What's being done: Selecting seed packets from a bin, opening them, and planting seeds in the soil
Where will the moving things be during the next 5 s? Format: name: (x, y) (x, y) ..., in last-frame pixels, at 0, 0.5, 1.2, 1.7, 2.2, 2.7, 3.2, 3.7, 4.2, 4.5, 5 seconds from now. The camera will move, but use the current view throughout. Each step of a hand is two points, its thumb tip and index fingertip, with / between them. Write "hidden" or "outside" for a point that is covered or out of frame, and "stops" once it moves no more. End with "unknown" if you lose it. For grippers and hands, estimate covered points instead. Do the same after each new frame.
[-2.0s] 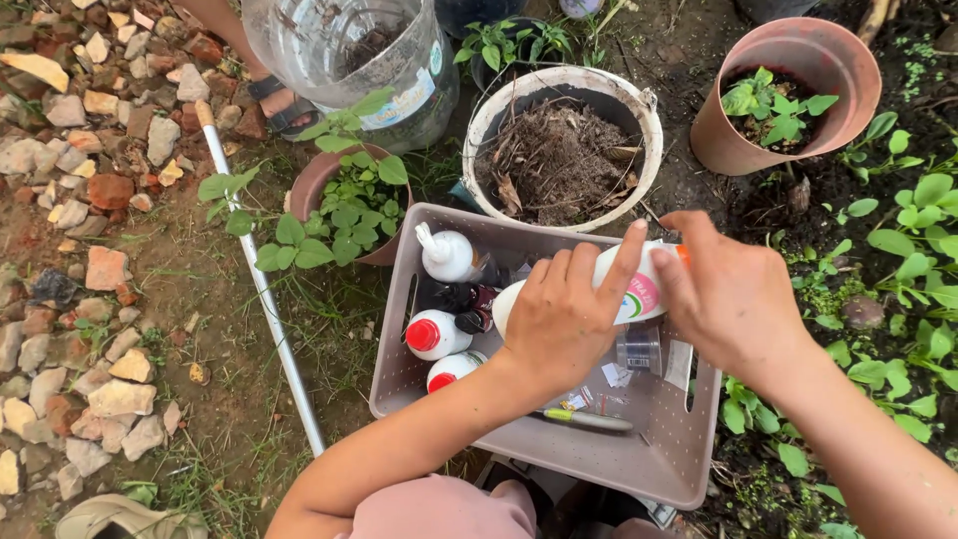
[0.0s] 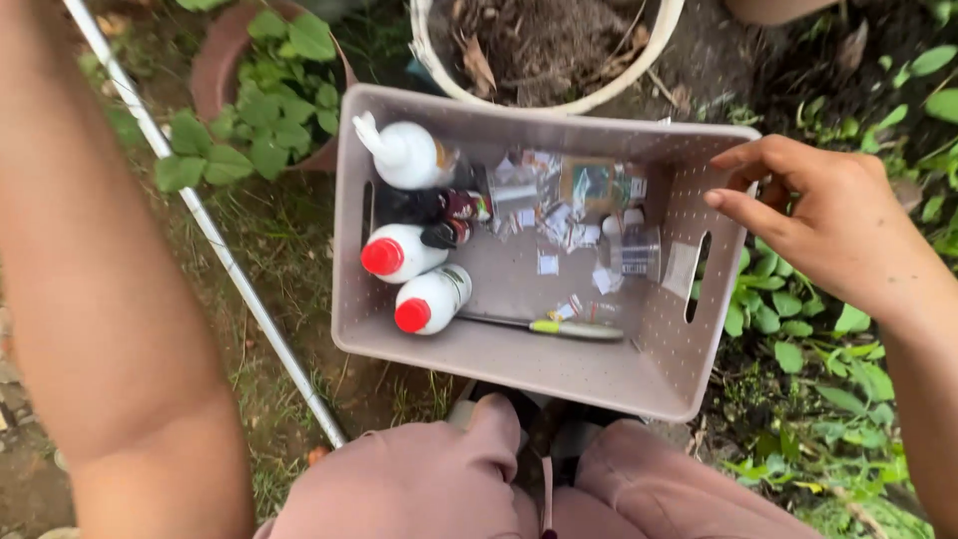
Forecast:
left hand: (289, 25)/outside (333, 467)/(303, 415) (512, 478)/(480, 447) (538, 204)/(580, 197) (578, 209)/(607, 204) (577, 207)/(607, 187) (571, 211)/(592, 192) (533, 216)/(546, 220) (584, 214)/(614, 200) (600, 227)/(613, 213) (664, 209)/(675, 202)
right hand: (715, 203)/(717, 176) (694, 192)/(693, 172) (703, 157)/(700, 158) (703, 153)/(702, 158) (704, 156)/(702, 165) (707, 155)/(703, 167) (703, 155)/(702, 168) (701, 151)/(702, 166) (705, 160)/(705, 168) (707, 161)/(705, 173) (738, 211)/(719, 189)

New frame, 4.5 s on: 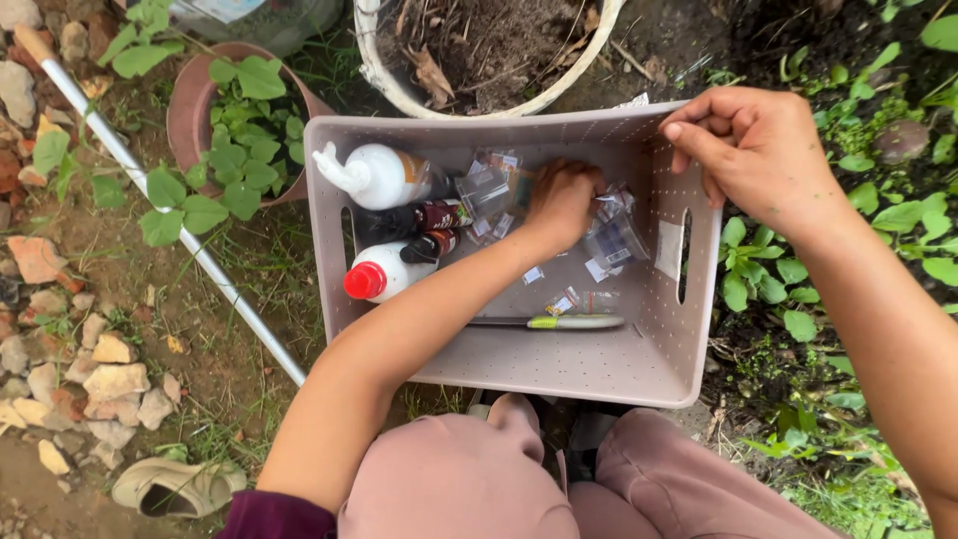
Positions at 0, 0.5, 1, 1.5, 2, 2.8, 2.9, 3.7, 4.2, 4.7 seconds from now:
small clear seed packet with red zip and white label: hidden (652, 177) (667, 191) (661, 176) (667, 183) (669, 185) (674, 185) (663, 215) (661, 244) (659, 246)
left hand: (586, 205)/(597, 190) (619, 187)/(626, 180) (667, 221)/(652, 207) (648, 212)/(653, 197) (655, 227)/(664, 212) (666, 236)/(669, 210) (667, 238)/(667, 210) (631, 231)/(633, 230) (631, 243)/(621, 236) (639, 234)/(613, 241)
right hand: (667, 128)/(667, 140) (691, 180)/(670, 159) (674, 200)/(675, 189) (671, 225)/(659, 211) (671, 232)/(674, 218) (677, 223)/(674, 220) (675, 226)/(675, 225) (655, 249)/(666, 245) (637, 284)/(639, 212) (627, 274)/(631, 214)

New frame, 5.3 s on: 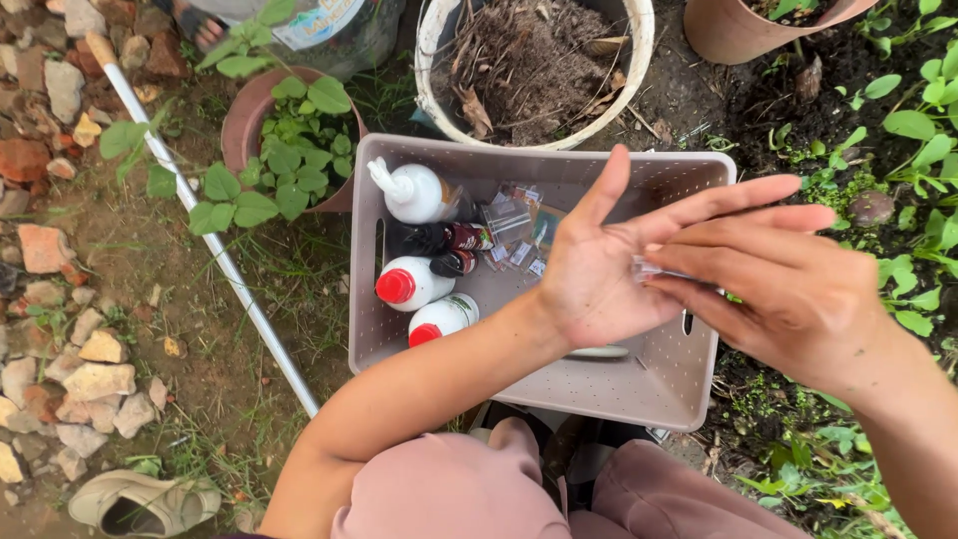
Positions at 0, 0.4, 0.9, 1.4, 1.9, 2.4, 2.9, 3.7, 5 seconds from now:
small clear seed packet with red zip and white label: (659, 271) (648, 273) (642, 277) (643, 281) (685, 268) (881, 207) (916, 195) (828, 187) (750, 276)
left hand: (622, 139)/(788, 186) (617, 132)/(800, 180) (616, 137)/(799, 188) (619, 142)/(803, 193) (604, 130)/(772, 166) (600, 144)/(752, 173) (644, 165)/(753, 160) (714, 241)/(755, 211) (715, 271)/(719, 265)
right hand: (662, 285)/(656, 258) (679, 292)/(657, 259) (673, 298)/(650, 268) (677, 302)/(655, 270) (669, 294)/(667, 246) outside/(866, 186) outside/(882, 173) (792, 200)/(827, 189) (768, 321)/(742, 219)

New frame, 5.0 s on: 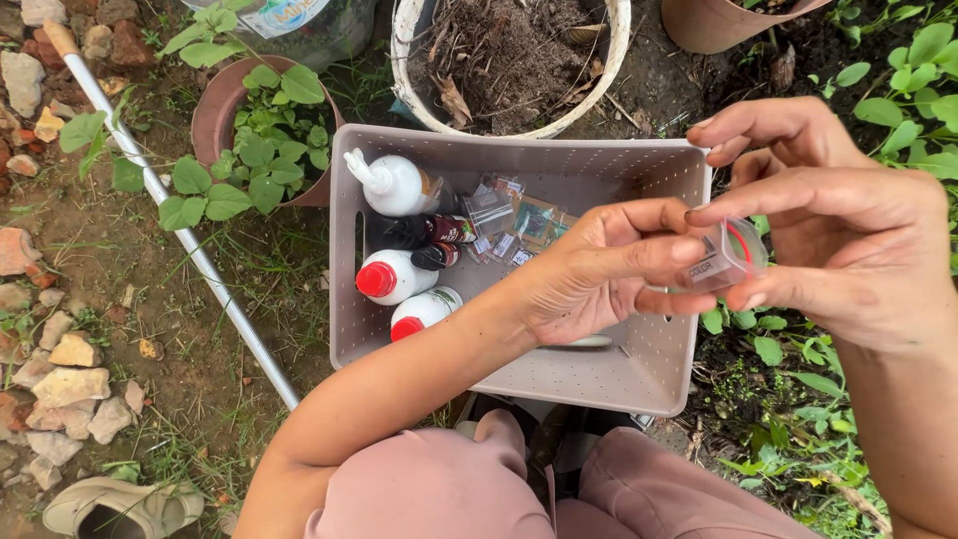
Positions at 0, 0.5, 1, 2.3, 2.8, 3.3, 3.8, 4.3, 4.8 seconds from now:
small clear seed packet with red zip and white label: (721, 256) (699, 252) (661, 224) (659, 198) (651, 199) (657, 216) (662, 210) (641, 213) (616, 205)
left hand: (688, 252)/(692, 246) (674, 251)/(714, 233) (653, 205)/(684, 208) (648, 183)/(694, 172) (641, 182)/(687, 165) (654, 202)/(675, 219) (648, 193)/(699, 188) (637, 181)/(716, 189) (628, 188)/(674, 208)
right hand: (739, 299)/(713, 199) (699, 279)/(706, 210) (670, 297)/(731, 171) (628, 236)/(627, 212) (650, 245)/(661, 247) (626, 250)/(616, 237) (620, 264)/(613, 239) (611, 284)/(635, 251) (718, 210)/(701, 171)

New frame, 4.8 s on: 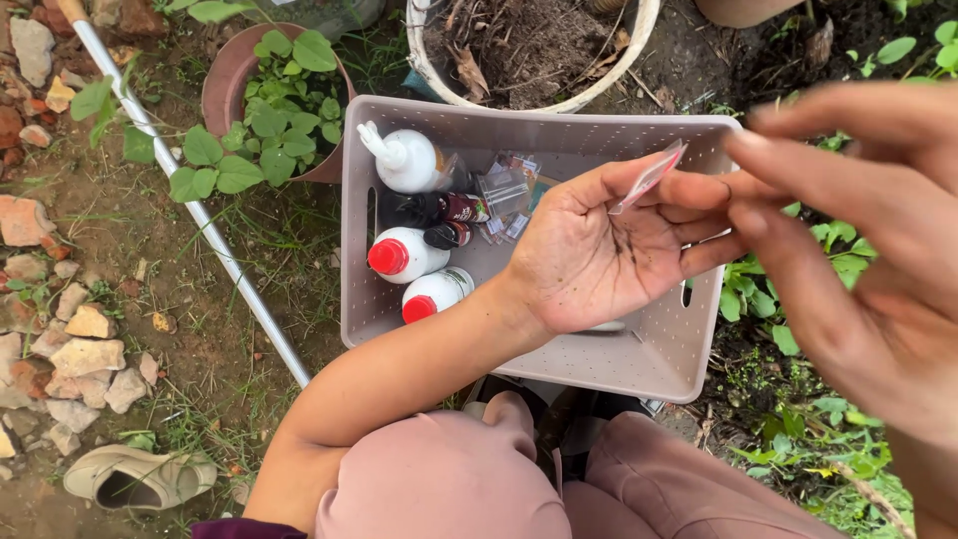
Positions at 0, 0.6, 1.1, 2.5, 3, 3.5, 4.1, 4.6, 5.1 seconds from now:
small clear seed packet with red zip and white label: (647, 178) (671, 176) (697, 174) (733, 220) (713, 190) (733, 202) (734, 189) (724, 211) (722, 250)
left hand: (660, 161)/(712, 181) (662, 182)/(741, 184) (645, 123)/(771, 178) (688, 227)/(759, 185) (667, 199)/(748, 138) (687, 208)/(759, 147) (681, 202)/(758, 100) (674, 218)/(747, 127) (700, 254)/(763, 170)
right hand: (762, 183)/(746, 140) (707, 134)/(715, 138) (743, 119)/(768, 101) (671, 303)/(669, 285) (660, 252)/(629, 237) (642, 238)/(624, 236) (657, 244)/(651, 254) (709, 271)/(699, 255) (745, 261)/(755, 234)

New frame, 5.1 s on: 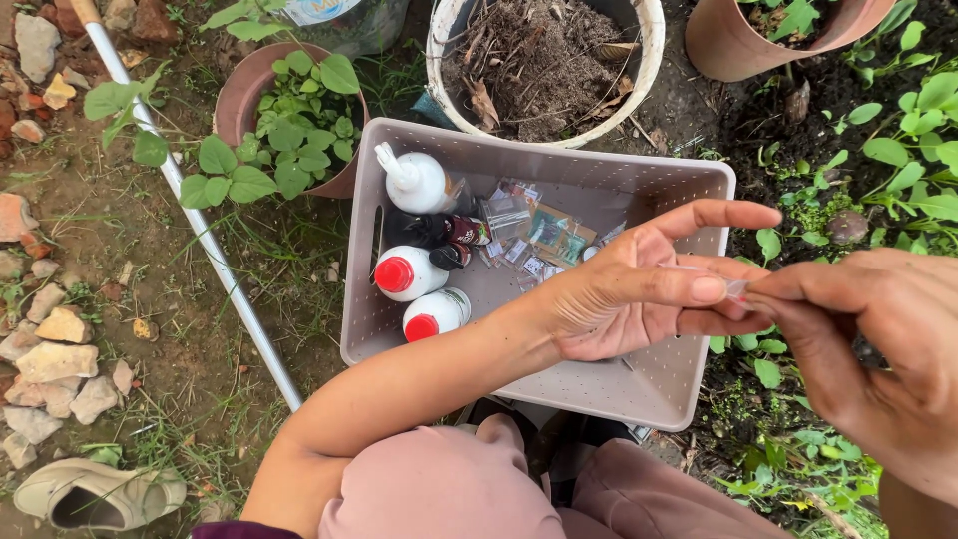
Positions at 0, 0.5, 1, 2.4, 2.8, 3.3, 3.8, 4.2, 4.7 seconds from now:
small clear seed packet with red zip and white label: (733, 290) (714, 288) (721, 295) (729, 253) (720, 238) (730, 247) (740, 252) (735, 259) (702, 263)
left hand: (715, 293)/(770, 220) (718, 302)/(774, 229) (717, 311)/(781, 237) (698, 263)/(741, 186) (681, 248)/(736, 165) (686, 247)/(753, 161) (689, 258)/(756, 139) (703, 262)/(729, 146) (699, 256)/(714, 176)
right hand: (754, 301)/(764, 277) (777, 334)/(744, 285) (774, 338)/(757, 301) (661, 289)/(666, 289) (672, 286)/(667, 269) (658, 286)/(644, 274) (667, 306)/(658, 283) (666, 314)/(638, 303) (646, 327)/(641, 314)

